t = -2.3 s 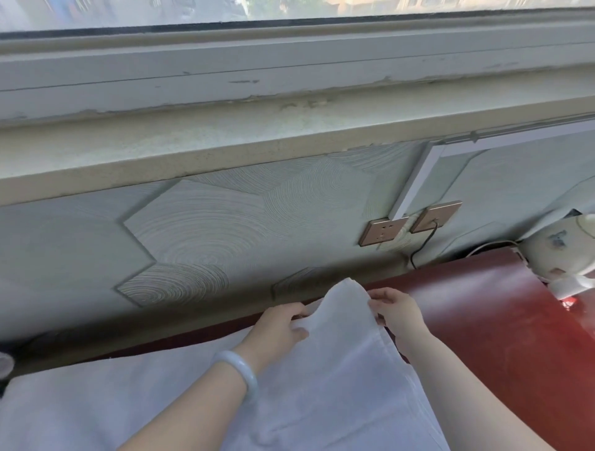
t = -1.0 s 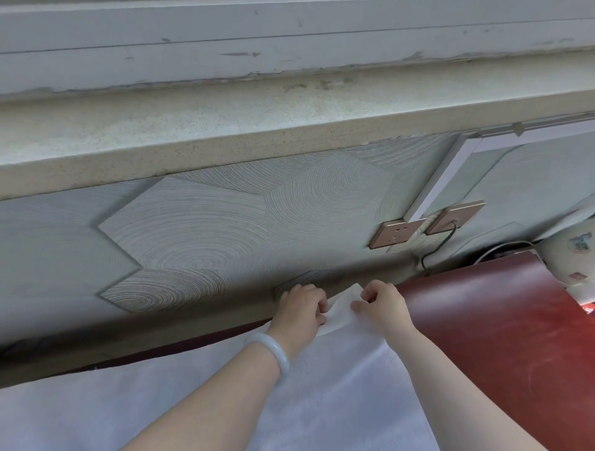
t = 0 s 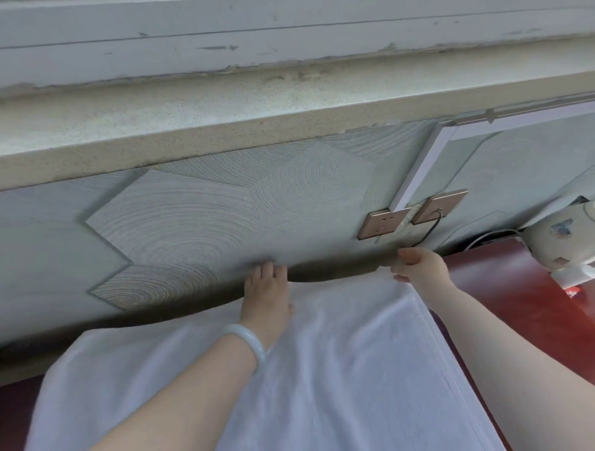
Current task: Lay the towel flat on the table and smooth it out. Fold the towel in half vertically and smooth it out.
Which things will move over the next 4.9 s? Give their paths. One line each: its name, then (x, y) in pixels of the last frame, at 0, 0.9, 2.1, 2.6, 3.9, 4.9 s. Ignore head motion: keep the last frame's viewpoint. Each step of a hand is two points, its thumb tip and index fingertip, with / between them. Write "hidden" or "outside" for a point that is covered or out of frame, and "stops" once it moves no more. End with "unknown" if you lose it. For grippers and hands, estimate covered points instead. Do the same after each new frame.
white towel: (270, 395) (285, 428) outside outside (229, 434) outside
left hand: (291, 300)/(283, 272) (280, 371)/(256, 332) (144, 435)/(142, 413) (148, 391)/(151, 354) outside outside
right hand: (396, 272)/(398, 258) (454, 360)/(463, 352) (302, 345)/(319, 323) (312, 340)/(316, 298) (374, 230)/(379, 231) (402, 342)/(423, 330)

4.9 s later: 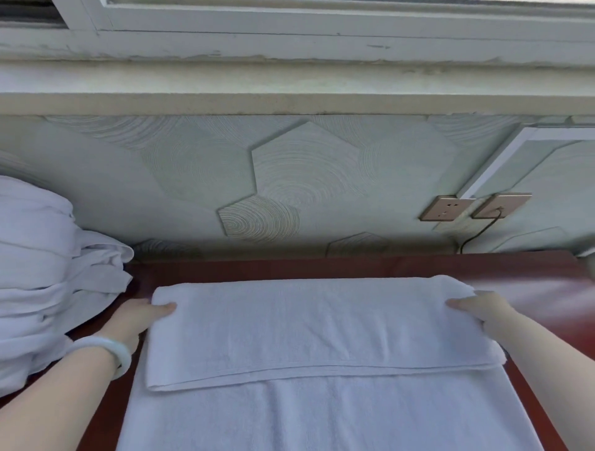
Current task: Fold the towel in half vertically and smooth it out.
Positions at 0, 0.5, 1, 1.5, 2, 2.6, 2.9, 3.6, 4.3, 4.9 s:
white towel: (321, 391) (314, 369) (317, 378) (317, 378) (317, 378) (317, 378) (328, 380) (327, 387) (297, 383) (306, 387)
left hand: (175, 309)/(171, 311) (198, 280)/(177, 256) (224, 379)/(214, 345) (231, 422)/(227, 383) outside/(248, 432) outside outside outside outside outside
right hand: (446, 305)/(465, 303) (403, 272)/(419, 250) (375, 359)/(377, 327) (389, 421)/(389, 380) outside/(344, 412) outside outside outside outside outside

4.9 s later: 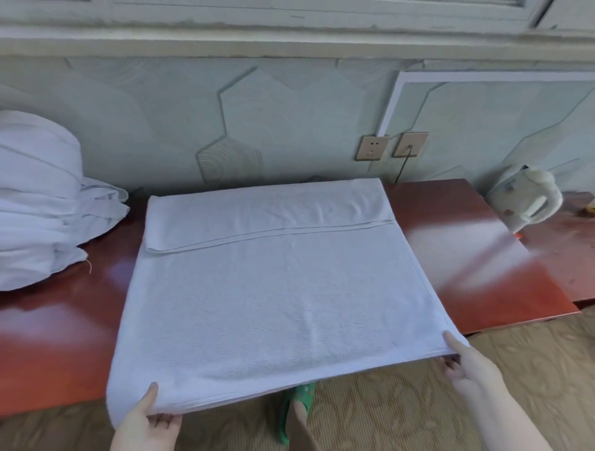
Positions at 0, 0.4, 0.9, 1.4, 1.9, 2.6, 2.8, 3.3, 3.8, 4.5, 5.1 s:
white towel: (277, 288) (284, 256) (284, 254) (290, 267) (286, 279) (288, 281) (286, 282) (294, 273) (293, 268) (297, 247) (309, 244)
left hand: (162, 377)/(160, 379) (122, 280)/(120, 281) (148, 280)/(125, 282) (141, 296)/(126, 306) (156, 272)/(141, 266) (152, 276)/(156, 255) (149, 283)/(163, 265) (144, 269)/(159, 245) (128, 271)/(152, 248) (153, 207)/(163, 218) (181, 216)/(164, 204)
right hand: (441, 335)/(443, 338) (430, 248)/(428, 247) (388, 244)/(406, 238) (393, 264)/(411, 261) (361, 250)/(358, 235) (369, 242)/(357, 246) (385, 267)/(370, 258) (235, 264)/(217, 260) (155, 272)/(152, 264) (157, 225)/(162, 224) (180, 204)/(183, 199)

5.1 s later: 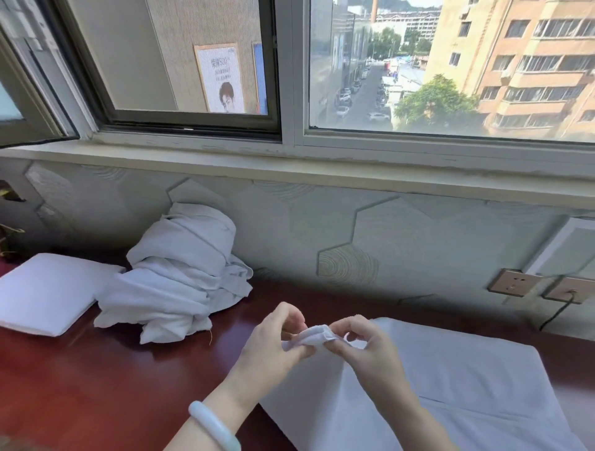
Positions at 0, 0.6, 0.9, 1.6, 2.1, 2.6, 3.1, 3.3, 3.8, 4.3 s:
white towel: (428, 395) (424, 390) (451, 303) (425, 235) (430, 255) (429, 270) (445, 337) (446, 376) (394, 356) (306, 129)
left hand: (315, 347)/(303, 330) (296, 332)/(292, 316) (326, 180)/(328, 172) outside (324, 47)/(333, 44) (327, 86)/(320, 91) (387, 122)/(377, 129) (376, 183)/(368, 183) (292, 214)/(289, 219) outside
right hand: (320, 339)/(325, 337) (490, 278)/(485, 274) outside outside outside outside outside outside (507, 261)/(513, 261) outside

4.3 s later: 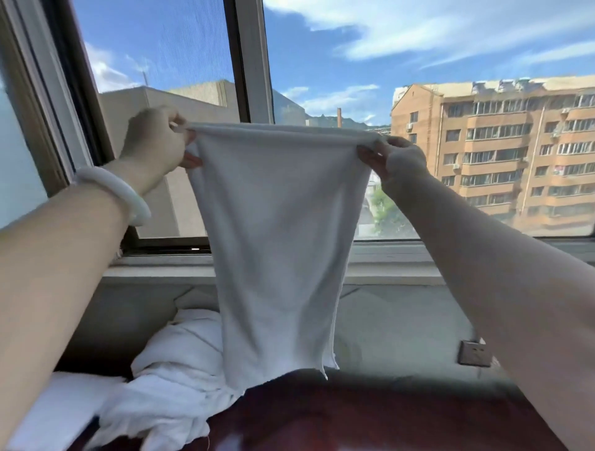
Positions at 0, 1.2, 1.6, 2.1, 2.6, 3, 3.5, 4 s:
white towel: (279, 256) outside outside outside outside (376, 438) (330, 439) (345, 442)
left hand: (190, 135)/(188, 132) outside outside outside outside outside outside/(269, 442) (260, 433)/(274, 446)
right hand: (369, 143)/(373, 140) outside outside outside outside outside (285, 399)/(286, 376) (329, 441)/(322, 430)

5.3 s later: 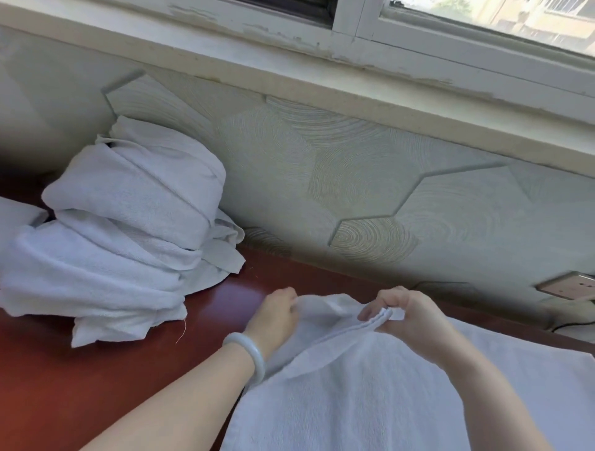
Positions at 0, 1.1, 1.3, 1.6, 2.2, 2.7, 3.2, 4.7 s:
white towel: (409, 395) (392, 386) (394, 385) (394, 392) stops
left hand: (292, 302)/(295, 305) (303, 287)/(295, 283) (267, 277)/(262, 264) (321, 330)/(313, 308) (302, 297)/(291, 267) (306, 396)/(299, 355) (394, 423)/(389, 382) (467, 387)/(456, 345)
right hand: (370, 331)/(368, 326) (337, 296)/(343, 276) (352, 310)/(366, 282) (338, 318)/(353, 294) (372, 335)/(378, 305) (404, 408)/(409, 372) (447, 448)/(450, 409) (528, 337)/(539, 321)

